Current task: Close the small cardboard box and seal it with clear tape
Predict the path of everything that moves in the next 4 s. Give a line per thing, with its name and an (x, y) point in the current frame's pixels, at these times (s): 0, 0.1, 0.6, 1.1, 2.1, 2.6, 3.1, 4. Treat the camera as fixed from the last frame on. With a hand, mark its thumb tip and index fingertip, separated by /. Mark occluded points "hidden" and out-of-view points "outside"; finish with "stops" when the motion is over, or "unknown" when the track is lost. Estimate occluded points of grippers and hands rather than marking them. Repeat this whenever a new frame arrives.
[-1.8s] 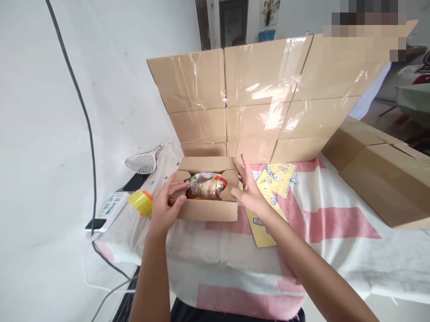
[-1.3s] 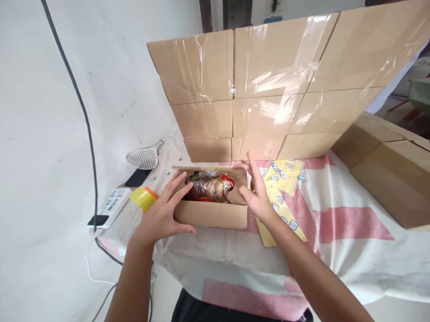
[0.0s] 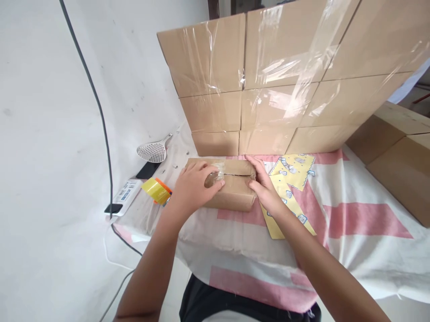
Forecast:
orange tape dispenser with yellowish roll: (158, 191) (158, 191) (158, 191) (158, 191) (164, 198) (163, 204) stops
left hand: (221, 181)/(218, 175) (221, 178)/(218, 180) (218, 176)/(216, 180) (218, 174)/(215, 178) (174, 199)/(154, 198) (165, 210)/(165, 213) (156, 211)/(161, 211) (177, 258)/(177, 257)
right hand: (246, 180)/(244, 157) (245, 181)/(243, 158) (246, 182)/(240, 169) (246, 180)/(241, 171) (252, 177)/(242, 168) (170, 204)/(170, 199) (157, 189)/(165, 203) (160, 186)/(166, 200)

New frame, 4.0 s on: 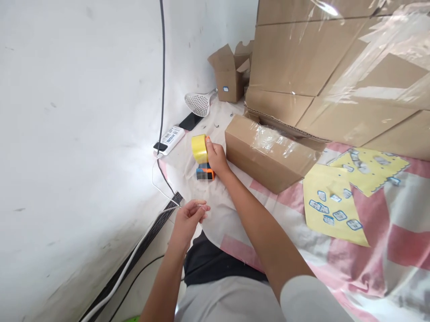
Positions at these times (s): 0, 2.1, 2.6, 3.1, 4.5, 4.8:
orange tape dispenser with yellowish roll: (202, 157) hidden (204, 142) stops
strip of clear tape: (204, 192) (192, 192) (200, 198) (235, 187) (266, 138) (268, 137)
left hand: (210, 205)/(207, 205) (189, 219)/(190, 222) (200, 206)/(201, 207) (223, 201)/(222, 199) (256, 149)/(262, 132) (249, 154)/(260, 145)

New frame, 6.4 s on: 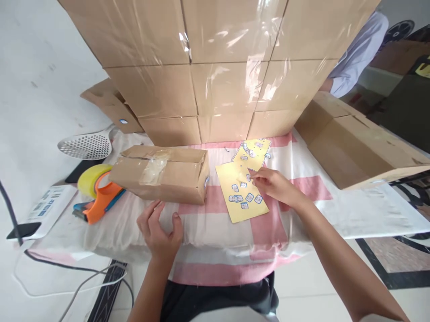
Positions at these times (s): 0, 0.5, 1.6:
left hand: (175, 213)/(165, 203) (176, 212)/(170, 202) (176, 214)/(175, 206)
right hand: (253, 183)/(248, 183) (246, 185)/(244, 187) (255, 155)/(246, 155)

